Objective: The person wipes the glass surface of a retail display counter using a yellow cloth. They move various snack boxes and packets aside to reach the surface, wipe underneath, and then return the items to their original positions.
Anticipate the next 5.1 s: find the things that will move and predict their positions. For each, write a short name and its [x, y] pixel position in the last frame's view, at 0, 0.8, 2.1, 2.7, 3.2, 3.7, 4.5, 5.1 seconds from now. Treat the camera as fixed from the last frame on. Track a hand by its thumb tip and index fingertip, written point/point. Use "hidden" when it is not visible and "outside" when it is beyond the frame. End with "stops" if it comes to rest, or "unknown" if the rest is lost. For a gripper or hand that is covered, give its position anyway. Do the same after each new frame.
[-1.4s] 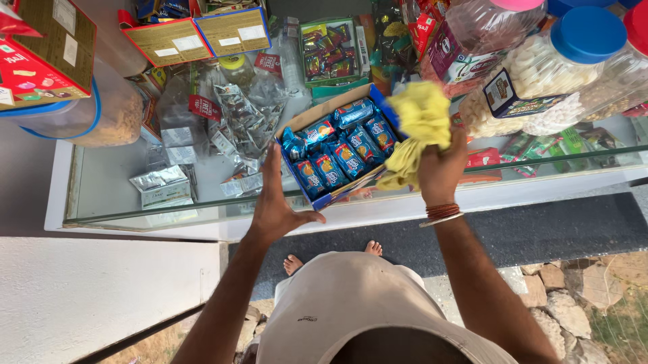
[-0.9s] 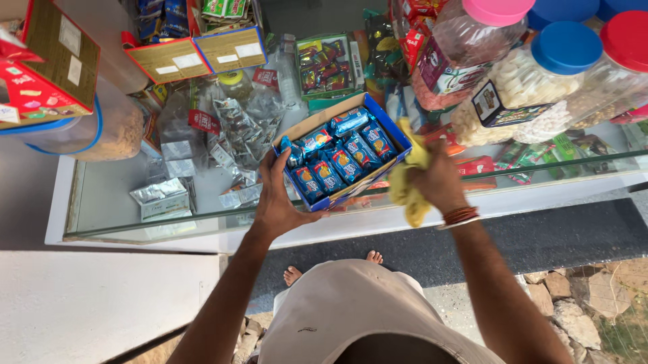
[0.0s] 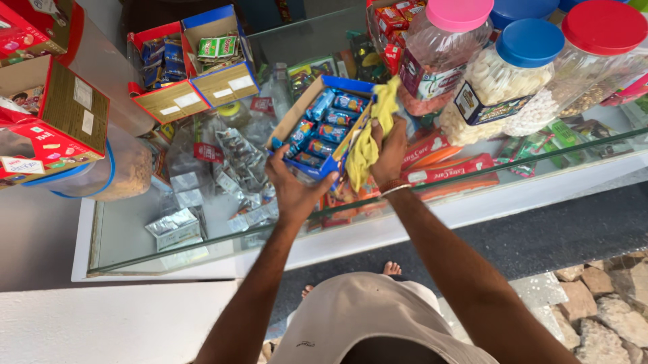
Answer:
blue cardboard box of biscuit packets: [324, 128] [329, 130] [316, 122] [307, 119] [297, 123] [305, 126] [314, 147] [312, 149]
yellow cloth: [371, 133] [338, 202] [342, 176] [351, 142] [351, 95] [354, 142] [375, 141] [371, 171]
left hand: [335, 177]/[284, 148] [323, 169]/[301, 158] [313, 166]/[277, 156] [303, 160]/[269, 153] [303, 163]/[269, 155] [305, 164]/[266, 155] [294, 193]/[269, 166] [306, 194]/[294, 154]
right hand: [372, 127]/[384, 120] [334, 194]/[346, 179] [340, 168]/[352, 152] [346, 135]/[360, 117] [340, 109]/[352, 84] [345, 146]/[351, 139] [384, 129]/[379, 128] [376, 174]/[367, 168]

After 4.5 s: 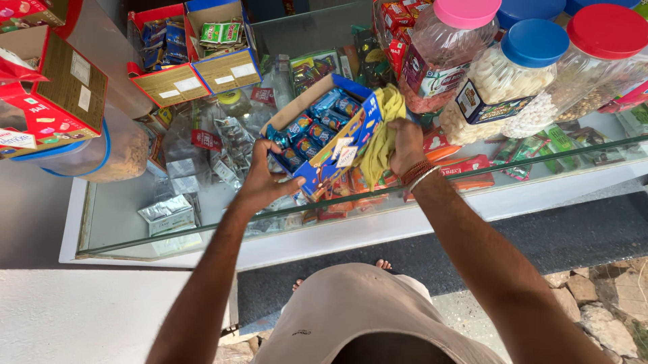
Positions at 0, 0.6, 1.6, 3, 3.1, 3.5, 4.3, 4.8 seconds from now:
blue cardboard box of biscuit packets: [322, 135] [319, 138] [326, 141] [323, 132] [326, 131] [361, 143] [327, 139] [315, 135]
yellow cloth: [382, 133] [377, 163] [388, 156] [371, 154] [369, 160] [405, 125] [371, 174] [356, 140]
left hand: [299, 180]/[276, 152] [311, 182]/[301, 140] [375, 164]/[374, 155] [365, 153]/[360, 147] [370, 157]/[366, 150] [369, 180]/[376, 172] [318, 197]/[318, 182] [334, 184]/[317, 183]
right hand: [392, 122]/[387, 121] [381, 166]/[373, 160] [388, 163]/[387, 142] [375, 135]/[362, 137] [380, 141]/[364, 143] [411, 107]/[391, 111] [378, 163]/[366, 164] [351, 131]/[339, 134]

